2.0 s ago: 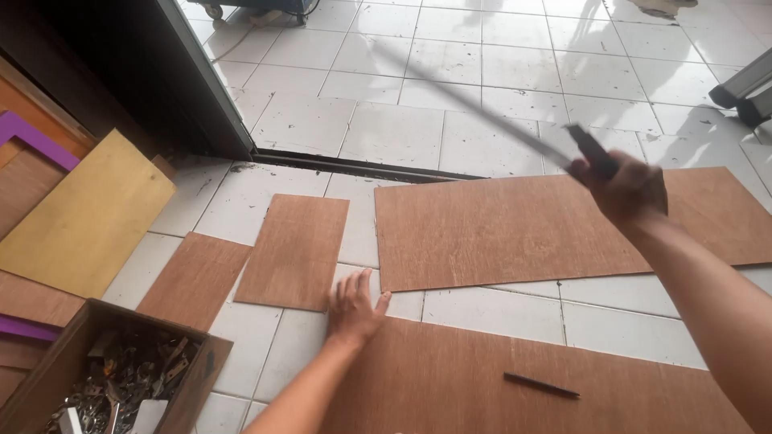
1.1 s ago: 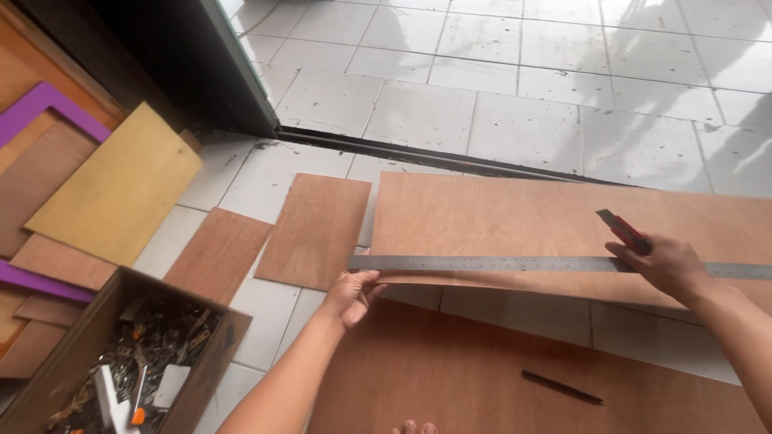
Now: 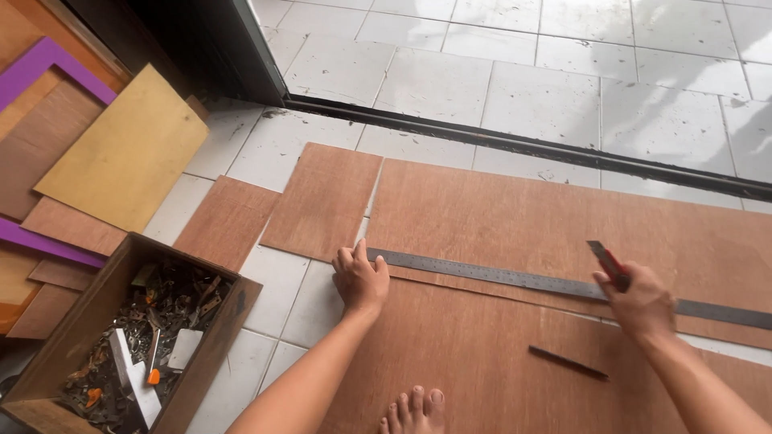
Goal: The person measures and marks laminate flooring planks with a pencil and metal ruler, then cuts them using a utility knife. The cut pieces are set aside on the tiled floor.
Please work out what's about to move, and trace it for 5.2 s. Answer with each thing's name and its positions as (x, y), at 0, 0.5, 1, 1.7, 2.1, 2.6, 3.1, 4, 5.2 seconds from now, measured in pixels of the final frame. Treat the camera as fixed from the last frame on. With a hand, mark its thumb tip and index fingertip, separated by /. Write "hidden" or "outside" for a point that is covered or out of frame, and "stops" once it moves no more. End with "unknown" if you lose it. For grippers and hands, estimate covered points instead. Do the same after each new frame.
long metal ruler: (573, 288) (597, 292) (589, 290) (587, 294) (591, 296) (580, 291) (567, 289) stops
red utility knife: (610, 266) (480, 352) (490, 356) stops
dark pencil: (567, 363) (567, 363) (574, 375) (580, 299) (582, 290) (495, 229) (491, 253) (496, 248) (486, 254)
left hand: (378, 259)/(362, 243) (395, 259)/(362, 241) (399, 254)/(359, 241) (392, 254)/(354, 240) (392, 255)/(357, 242) (389, 251)/(361, 242) (390, 253)/(361, 244) (391, 245)/(359, 242) (393, 247)/(360, 244)
right hand: (595, 274)/(610, 273) (480, 369)/(487, 347) (544, 346)/(547, 346) (569, 303)/(566, 282) (574, 303)/(569, 281) (508, 213)/(484, 221) (469, 239)/(472, 252) (478, 227)/(472, 247) (462, 243)/(464, 259)

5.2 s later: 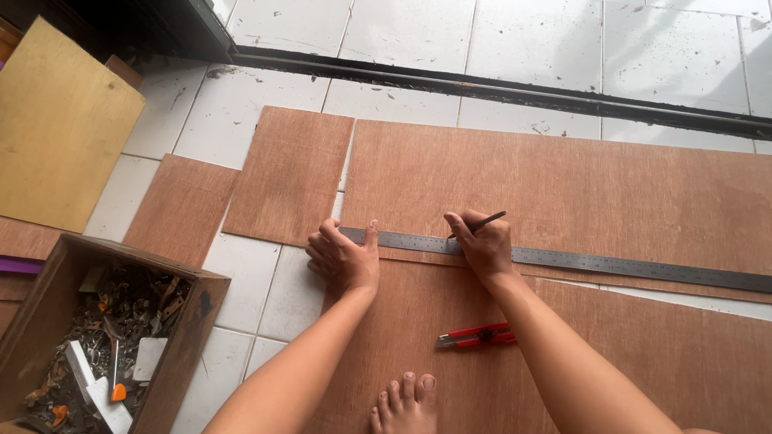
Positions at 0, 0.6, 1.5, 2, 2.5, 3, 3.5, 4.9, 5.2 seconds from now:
long metal ruler: (564, 259) (566, 259) (570, 261) (588, 262) (599, 242) (616, 229) (592, 218) (583, 189) (588, 186)
dark pencil: (478, 224) (476, 224) (476, 223) (562, 250) (608, 254) (619, 237) (581, 221) (582, 194) (585, 197)
long plywood plank: (564, 209) (564, 209) (564, 209) (564, 209) (609, 223) (615, 259) (595, 249) (580, 249) (580, 249)
left hand: (374, 225)/(337, 225) (373, 225)/(337, 226) (374, 225)/(338, 225) (367, 224)/(336, 217) (348, 181)/(348, 194) (347, 238)/(340, 245) (366, 224)/(342, 208) (390, 177)/(352, 184) (390, 183)/(357, 178)
right hand: (450, 215)/(454, 232) (447, 216)/(453, 232) (450, 216)/(452, 232) (532, 254)/(538, 237) (581, 251)/(583, 236) (584, 238)/(585, 216) (559, 223)/(554, 205) (565, 201)/(550, 186) (560, 199)/(561, 178)

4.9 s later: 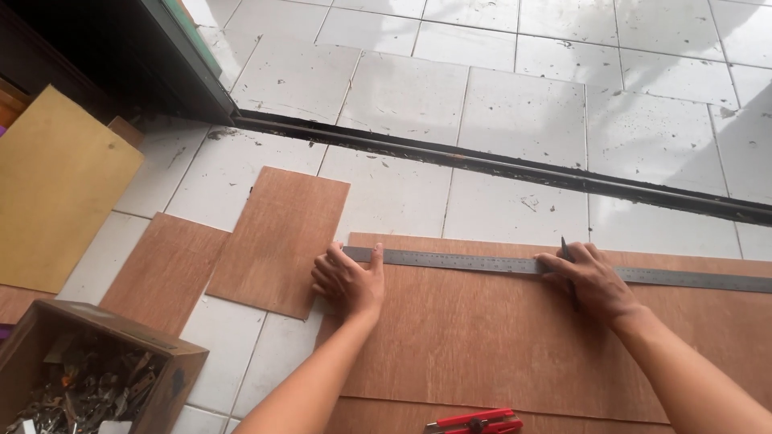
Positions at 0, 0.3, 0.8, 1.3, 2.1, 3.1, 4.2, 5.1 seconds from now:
long metal ruler: (569, 269) (574, 266) (572, 265) (572, 271) (571, 274) (551, 267) stops
dark pencil: (569, 270) (574, 272) (573, 272) (580, 276) (585, 276) (492, 232) (475, 238) (477, 240)
left hand: (380, 246)/(342, 251) (379, 252)/(347, 245) (391, 251)/(351, 248) (396, 250)/(352, 248) (396, 250)/(352, 249) (390, 248)/(352, 245) stops
right hand: (553, 275)/(537, 260) (548, 273)/(548, 252) (547, 271)/(557, 256) (548, 281)/(565, 264) (547, 280)/(570, 268) (464, 221)/(460, 236) (451, 233)/(454, 248) (450, 234)/(455, 252)

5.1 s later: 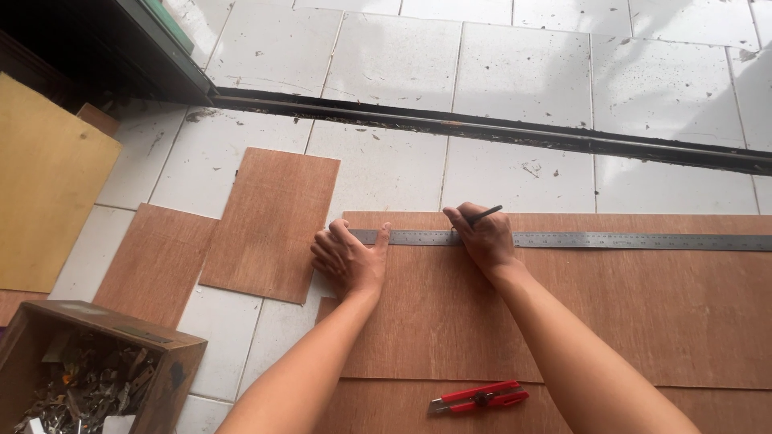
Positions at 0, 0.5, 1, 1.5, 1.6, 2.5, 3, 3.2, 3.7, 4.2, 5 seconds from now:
long metal ruler: (564, 240) (585, 248) (607, 291) (607, 329) (599, 312) (420, 253) (426, 257) (426, 257) (427, 247) (434, 231) (434, 231)
red utility knife: (480, 398) (480, 398) (480, 398) (480, 398) (480, 398) (421, 383) (398, 379) (445, 359) (437, 324) (451, 341) (446, 398)
dark pencil: (478, 217) (572, 236) (660, 318) (666, 383) (659, 378) (426, 273) (534, 351) outside stops
long plywood plank: (572, 298) (572, 298) (572, 298) (615, 304) (614, 297) (596, 275) stops
left hand: (385, 228)/(346, 228) (370, 238)/(335, 236) (367, 304)/(324, 288) (347, 268)/(357, 280) (339, 262)/(341, 266) (394, 390)/(396, 369) (373, 390)/(393, 364) (425, 366)/(436, 347) (414, 280)/(417, 249) (435, 266)/(433, 223) (438, 270)/(433, 219)
right hand: (450, 208)/(457, 227) (551, 218)/(552, 204) (613, 292)/(622, 288) (611, 328)/(632, 341) (600, 314)/(606, 301) (413, 236)/(425, 208) (546, 307)/(513, 274) (464, 340)/(465, 305) (419, 357)/(443, 333) (441, 369)/(462, 340) (443, 384)/(455, 355)

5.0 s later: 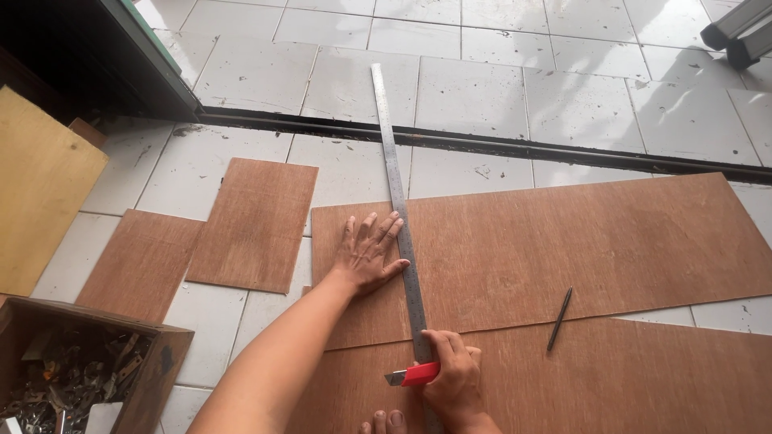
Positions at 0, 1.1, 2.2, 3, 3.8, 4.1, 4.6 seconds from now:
long metal ruler: (402, 225) (403, 230) (401, 234) (403, 238) stops
red utility knife: (419, 375) (418, 381) (419, 383) (418, 380) (419, 381) (448, 340) (461, 297)
left hand: (407, 264)/(400, 220) (408, 264)/(402, 220) (411, 283)/(398, 221) (412, 292)/(399, 220) stops
right hand: (415, 362)/(424, 335) (414, 368)/(424, 340) (409, 372)/(420, 353) (410, 370)/(419, 356) (410, 370)/(419, 357) (432, 330)/(433, 334) (446, 303)/(453, 297)

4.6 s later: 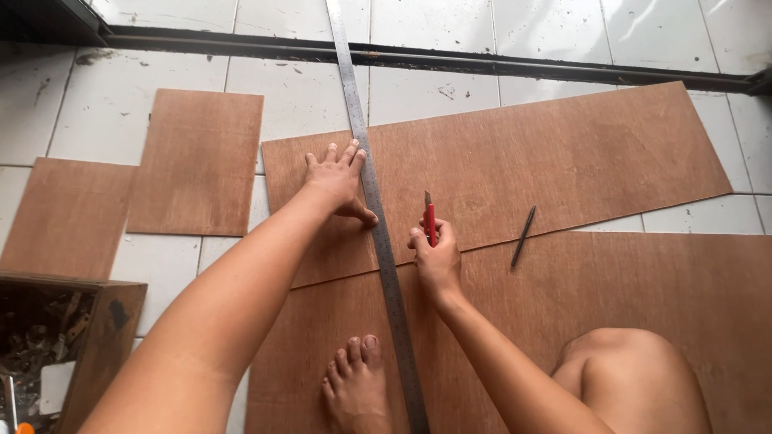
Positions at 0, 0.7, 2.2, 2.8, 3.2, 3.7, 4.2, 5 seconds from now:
red utility knife: (429, 224) (420, 231) (436, 211) (431, 217) (430, 219) (429, 221) (407, 258) (415, 248)
right hand: (414, 231)/(421, 225) (405, 244)/(411, 233) (421, 220)/(424, 212) (418, 225)/(421, 219) (417, 228)/(419, 221) (418, 229)/(419, 221) (394, 271)/(406, 263) (403, 256)/(408, 264)

